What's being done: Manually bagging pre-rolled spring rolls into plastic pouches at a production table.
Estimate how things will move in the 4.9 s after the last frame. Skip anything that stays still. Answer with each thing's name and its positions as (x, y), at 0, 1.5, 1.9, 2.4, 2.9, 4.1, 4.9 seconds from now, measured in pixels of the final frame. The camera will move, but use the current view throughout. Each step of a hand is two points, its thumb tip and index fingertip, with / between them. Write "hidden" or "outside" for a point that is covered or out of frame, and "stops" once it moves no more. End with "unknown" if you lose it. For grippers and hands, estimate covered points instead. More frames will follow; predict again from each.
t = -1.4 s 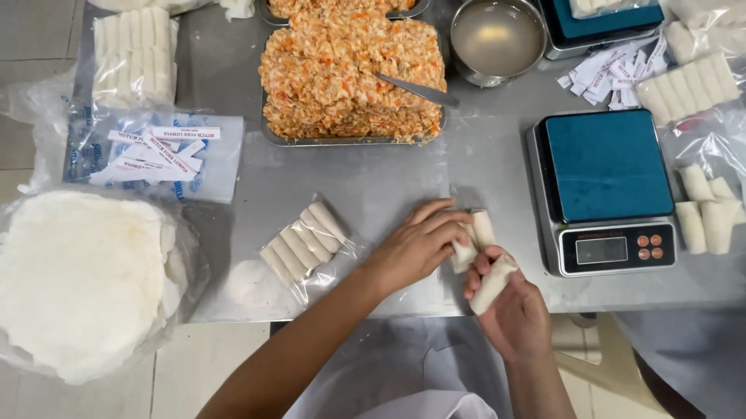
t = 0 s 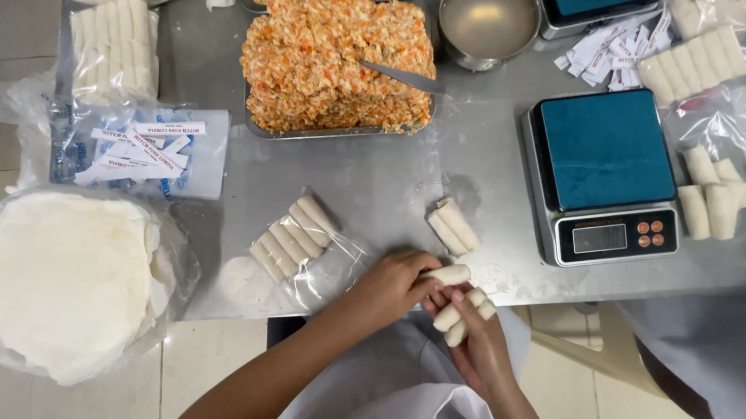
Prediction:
bunch of white spring rolls: (464, 315) (484, 301) (482, 294) (519, 301) (506, 308) (495, 323) (388, 269)
left hand: (439, 285)/(439, 274) (453, 261)/(457, 248) (451, 285)/(467, 252) (455, 240)/(468, 227) (465, 290)/(460, 260) (446, 308)/(465, 254) (338, 323)/(326, 211)
right hand: (454, 294)/(449, 280) (480, 287)/(472, 266) (474, 285)/(477, 273) (523, 291)/(507, 268) (498, 296)/(495, 265) (491, 322)/(500, 283) (394, 306)/(465, 269)

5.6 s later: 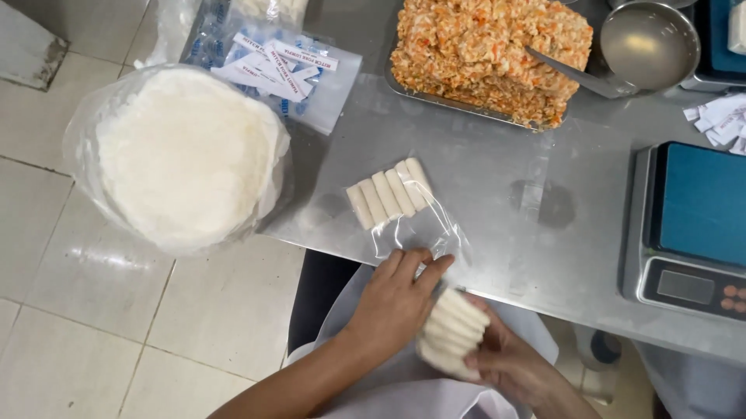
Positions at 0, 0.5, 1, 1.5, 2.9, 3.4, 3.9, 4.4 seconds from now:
clear plastic pouch with spring rolls: (401, 212) (412, 221) (429, 231) (446, 242) (437, 205) (431, 199) (427, 193) (419, 198)
bunch of white spring rolls: (453, 333) (494, 284) (484, 279) (460, 266) (429, 227) (426, 218) (422, 212) (406, 215)
left hand: (425, 288)/(447, 256) (447, 285)/(469, 266) (418, 227)/(415, 193) (422, 229)/(427, 197) (396, 276)/(407, 249) (406, 236)/(415, 202) (414, 239)/(418, 193) (399, 254)/(410, 261)
right hand: (468, 363)/(463, 298) (490, 303)/(517, 273) (484, 300)/(505, 264) (467, 285)/(489, 249) (402, 248)/(431, 207) (446, 267)/(461, 226) (422, 272)/(424, 228) (392, 205)/(384, 161)

